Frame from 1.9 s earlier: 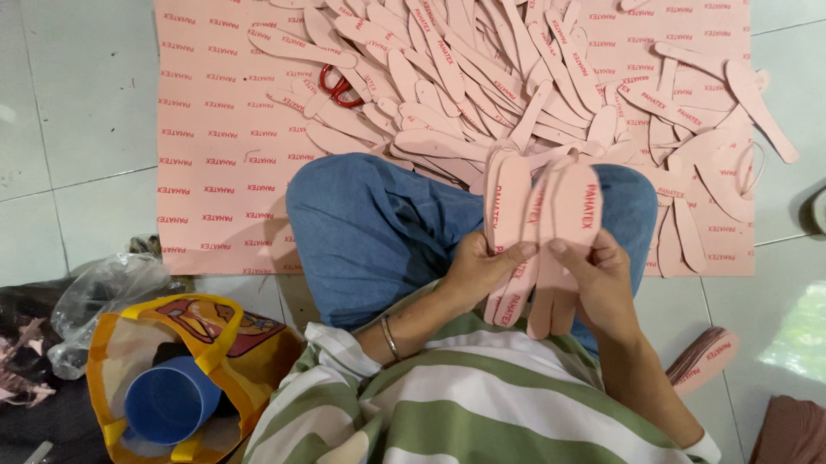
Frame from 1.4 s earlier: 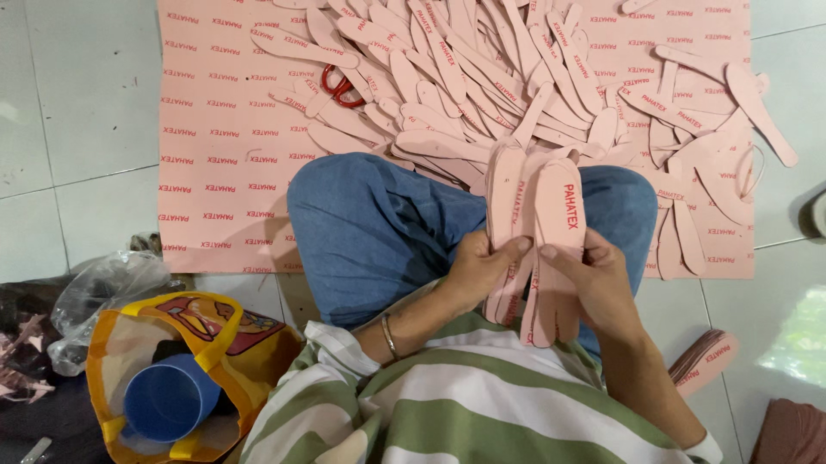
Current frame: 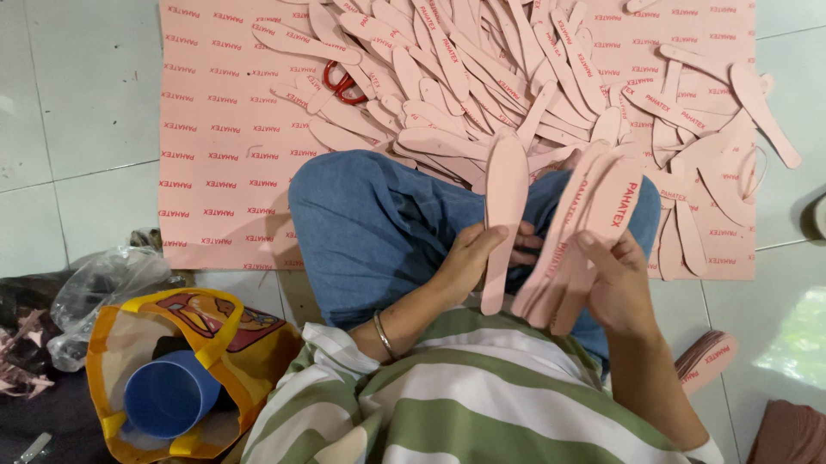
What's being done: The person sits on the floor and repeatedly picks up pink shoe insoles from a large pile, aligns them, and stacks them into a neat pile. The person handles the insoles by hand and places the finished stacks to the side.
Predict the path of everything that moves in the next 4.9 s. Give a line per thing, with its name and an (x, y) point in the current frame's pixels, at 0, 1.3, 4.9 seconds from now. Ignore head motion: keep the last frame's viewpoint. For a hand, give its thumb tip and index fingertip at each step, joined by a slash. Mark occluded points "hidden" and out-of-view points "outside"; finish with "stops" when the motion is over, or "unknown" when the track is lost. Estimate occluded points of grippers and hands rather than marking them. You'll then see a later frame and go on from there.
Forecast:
stack of pink insoles: (581, 240) (567, 244) (646, 310)
left hand: (506, 230)/(528, 231) (514, 235)/(526, 235) outside
right hand: (582, 238)/(580, 224) (563, 245)/(559, 229) (631, 315)/(658, 303)

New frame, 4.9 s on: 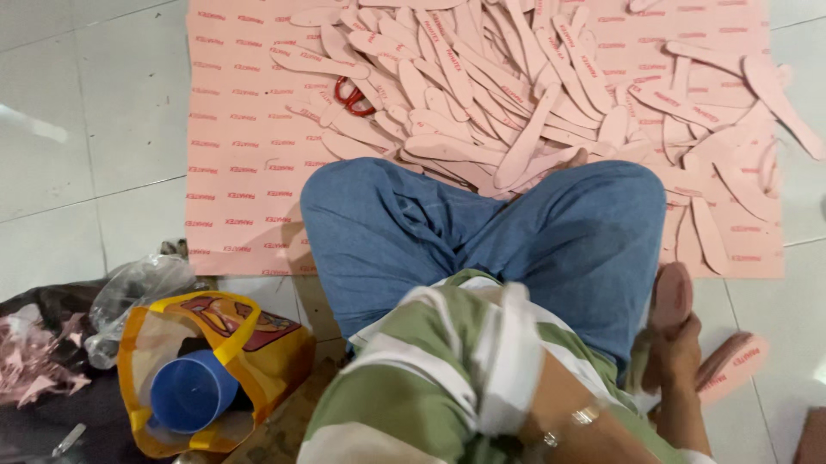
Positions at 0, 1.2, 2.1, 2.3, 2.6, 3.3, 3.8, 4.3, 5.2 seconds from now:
stack of pink insoles: (670, 316) (545, 220) (529, 230) (527, 229) (520, 221) (526, 197) (574, 205) (514, 215) (580, 256)
single pink insole: hidden (551, 218) (581, 212) (579, 212) (563, 202) hidden hidden hidden hidden
left hand: outside (555, 231)/(568, 184) (545, 224)/(552, 217) (543, 222)/(548, 215) (534, 215)/(545, 196) (531, 197)/(542, 171) (580, 252)/(577, 192) (536, 200)/(536, 219) (593, 283)/(604, 272)
right hand: (654, 321)/(683, 309) (574, 290)/(590, 263) (609, 272)/(578, 277) (602, 265)/(575, 272) (594, 273)/(589, 241) (545, 267)/(566, 222) (550, 268)/(556, 248) (567, 324)/(580, 248) (610, 264)/(644, 187)

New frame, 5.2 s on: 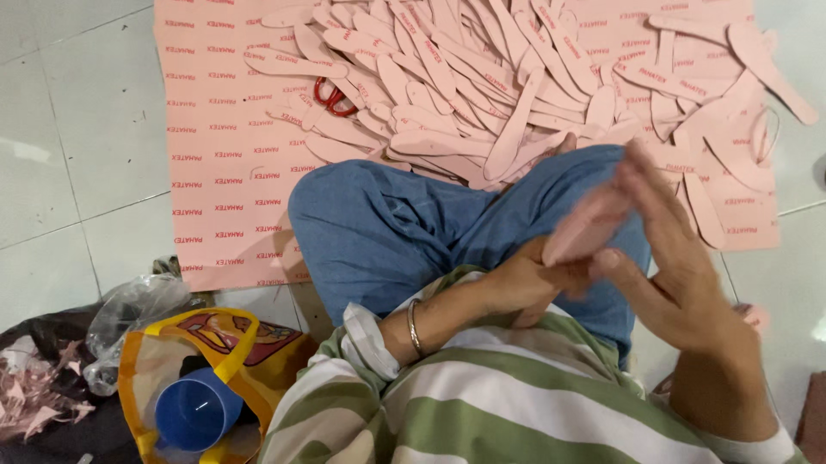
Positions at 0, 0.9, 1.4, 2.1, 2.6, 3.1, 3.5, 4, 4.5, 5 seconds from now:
stack of pink insoles: (574, 242) (540, 227) (554, 228) (534, 227) (536, 231) (535, 220) (536, 233) (537, 243) (511, 248) (489, 250)
left hand: (589, 269)/(600, 257) (567, 238)/(549, 194) (561, 236)/(578, 223) (527, 212)/(552, 189) (515, 205)/(556, 189) (557, 225)/(556, 194) (574, 258)/(554, 218) (570, 269)/(546, 221) (555, 291)/(543, 233) (517, 252)/(508, 240)
right hand: (605, 253)/(633, 172) (548, 278)/(565, 255) (554, 272)/(565, 262) (554, 282)/(558, 240) (542, 283)/(558, 239) (530, 291)/(564, 235) (545, 289)/(558, 255) (546, 291)/(552, 275) (524, 295)/(532, 271) (658, 302)/(676, 295)

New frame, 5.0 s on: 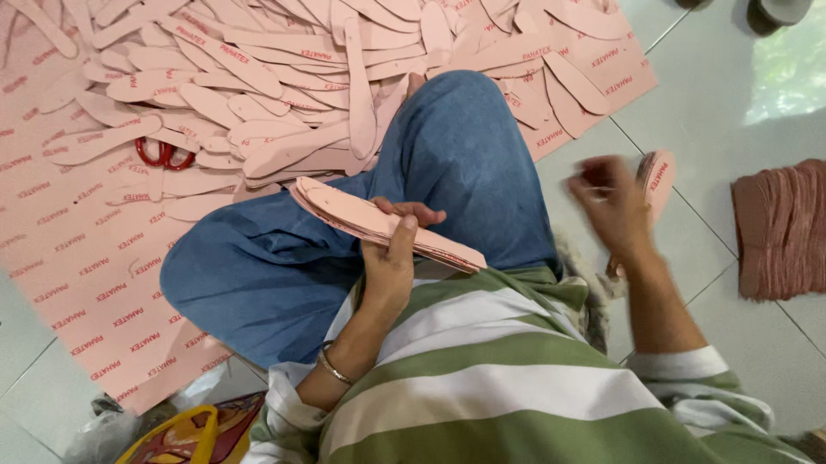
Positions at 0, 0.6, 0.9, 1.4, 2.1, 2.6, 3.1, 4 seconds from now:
stack of pink insoles: (385, 228) (390, 230) (391, 230) (388, 230) (385, 230) (387, 231) (392, 228) (423, 207)
stack of pink insoles: (648, 200) (648, 200) (648, 200) (648, 200) (648, 200) (648, 200) (640, 214) (621, 189)
single pink insole: hidden (646, 210) (644, 213) (699, 221) (705, 209) (654, 215) hidden hidden
left hand: (412, 217)/(398, 208) (413, 222)/(401, 209) (413, 223)/(401, 208) (411, 225)/(399, 208) (408, 226)/(396, 210) (409, 227)/(396, 210) (414, 222)/(401, 208) (438, 196)/(425, 177)
right hand: (569, 190)/(583, 174) (627, 219)/(658, 217) (634, 221)/(654, 216) (721, 223)/(675, 216) (728, 220)/(679, 208) (645, 220)/(667, 217) (628, 211)/(652, 209) (613, 207)/(643, 181)

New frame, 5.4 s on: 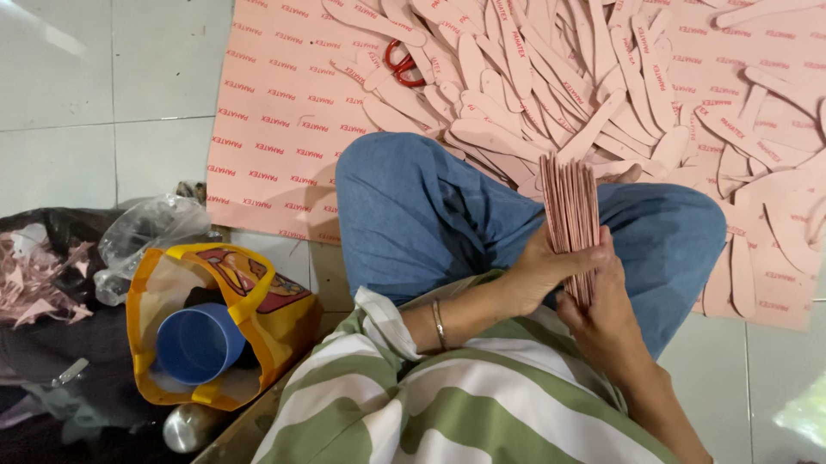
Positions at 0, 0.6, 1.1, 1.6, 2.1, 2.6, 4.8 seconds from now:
stack of pink insoles: (570, 229) (581, 233) (622, 238) (633, 268) (619, 289) (608, 291) (451, 77)
left hand: (597, 251)/(598, 229) (608, 274)/(602, 244) (613, 300)/(626, 229) (618, 319)/(641, 229) (585, 333)/(609, 292) (578, 343)/(602, 299) (481, 87)/(475, 76)
right hand: (561, 295)/(597, 232) (556, 297)/(630, 238) (653, 275)/(662, 230) (620, 240)/(649, 221) (628, 243)/(663, 213) (624, 258)/(652, 230) unknown

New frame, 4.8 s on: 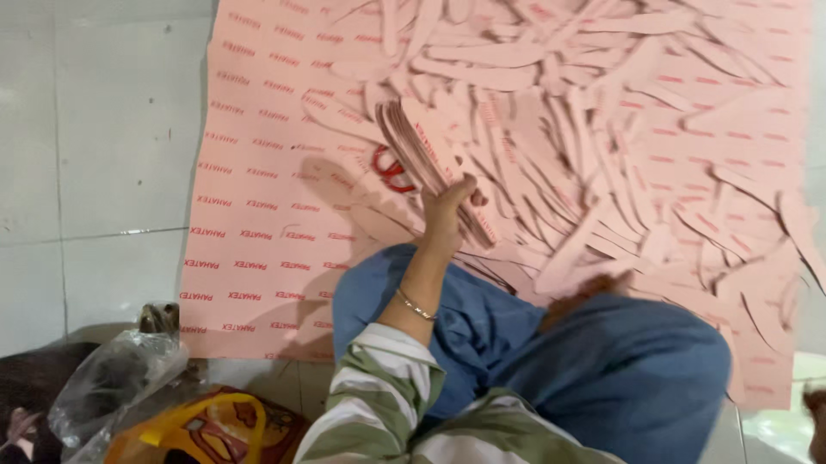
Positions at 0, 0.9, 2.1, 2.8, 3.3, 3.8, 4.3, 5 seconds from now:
stack of pink insoles: (436, 174) outside hidden (577, 330) (547, 303) (589, 372) (554, 370) (588, 369)
left hand: (467, 184)/(460, 173) outside/(60, 441) unknown

